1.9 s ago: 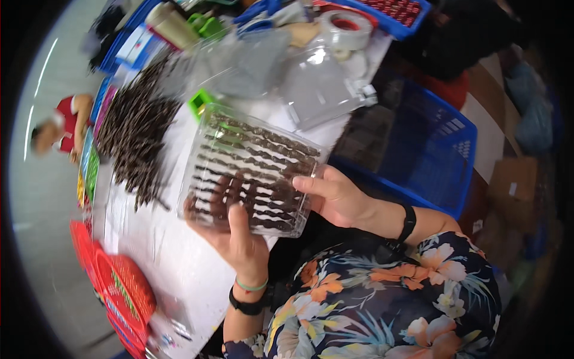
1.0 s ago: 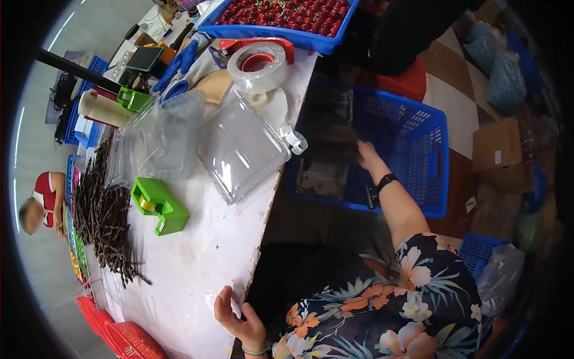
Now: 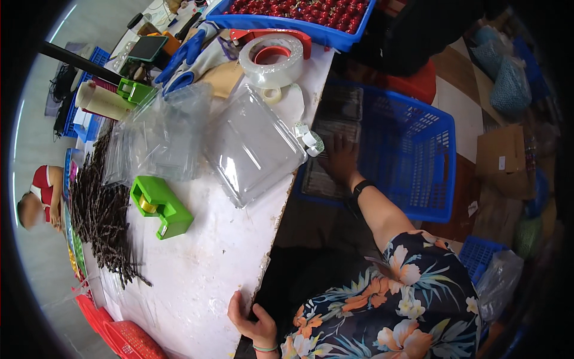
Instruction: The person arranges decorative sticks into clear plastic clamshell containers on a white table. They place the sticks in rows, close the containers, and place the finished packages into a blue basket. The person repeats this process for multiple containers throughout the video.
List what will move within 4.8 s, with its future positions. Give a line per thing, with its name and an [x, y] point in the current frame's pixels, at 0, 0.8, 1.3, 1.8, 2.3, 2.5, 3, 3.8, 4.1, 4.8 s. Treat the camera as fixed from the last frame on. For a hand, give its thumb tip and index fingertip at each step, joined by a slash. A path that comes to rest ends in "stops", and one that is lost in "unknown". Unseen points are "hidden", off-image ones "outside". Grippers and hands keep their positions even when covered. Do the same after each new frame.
clear clamshell filled with brown sticks: [335, 141] hidden hidden [363, 173] stops
large blue plastic basket: [381, 153] [381, 153] [381, 153] [378, 144] [371, 145] [369, 150] [395, 159] [400, 167] [395, 167] [388, 180]
left hand: [252, 308]/[232, 298] [237, 335]/[225, 334] [244, 345]/[246, 344] [277, 313]/[286, 308] [301, 262]/[305, 257] [308, 249]/[308, 244] [303, 242]/[304, 237] [294, 254]/[296, 248] [281, 259]/[284, 253] [274, 261]/[278, 258]
right hand: [323, 156]/[331, 134] [346, 170]/[343, 159] [344, 198]/[343, 189] [442, 181]/[443, 183] [440, 173]/[442, 169] [440, 179]/[442, 169] [474, 162]/[470, 153] [453, 159]/[449, 130] [435, 156]/[435, 124] [427, 168]/[425, 132]

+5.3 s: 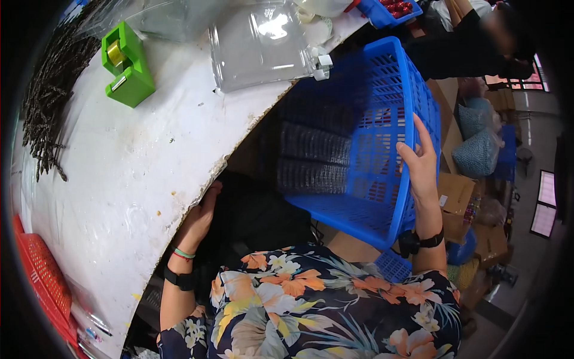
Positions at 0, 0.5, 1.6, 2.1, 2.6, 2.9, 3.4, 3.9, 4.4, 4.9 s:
large blue plastic basket: [354, 148] [362, 157] [369, 160] [351, 149] [335, 143] [334, 148] [334, 157] stops
left hand: [212, 190]/[217, 188] [204, 181]/[211, 182] [198, 195]/[203, 191] [196, 196]/[201, 191] [197, 209]/[201, 205] [201, 209]/[205, 205] [210, 228]/[204, 214] [123, 297]/[121, 289] [100, 312]/[99, 313] [94, 309]/[92, 309]
right hand: [400, 144]/[410, 116] [435, 157]/[441, 141] [449, 183]/[441, 190] [426, 186]/[416, 192] [395, 192]/[393, 195] [390, 196]/[388, 198] [313, 146]/[310, 138] [165, 230]/[155, 235] [170, 223]/[160, 229] [169, 231]/[159, 234]

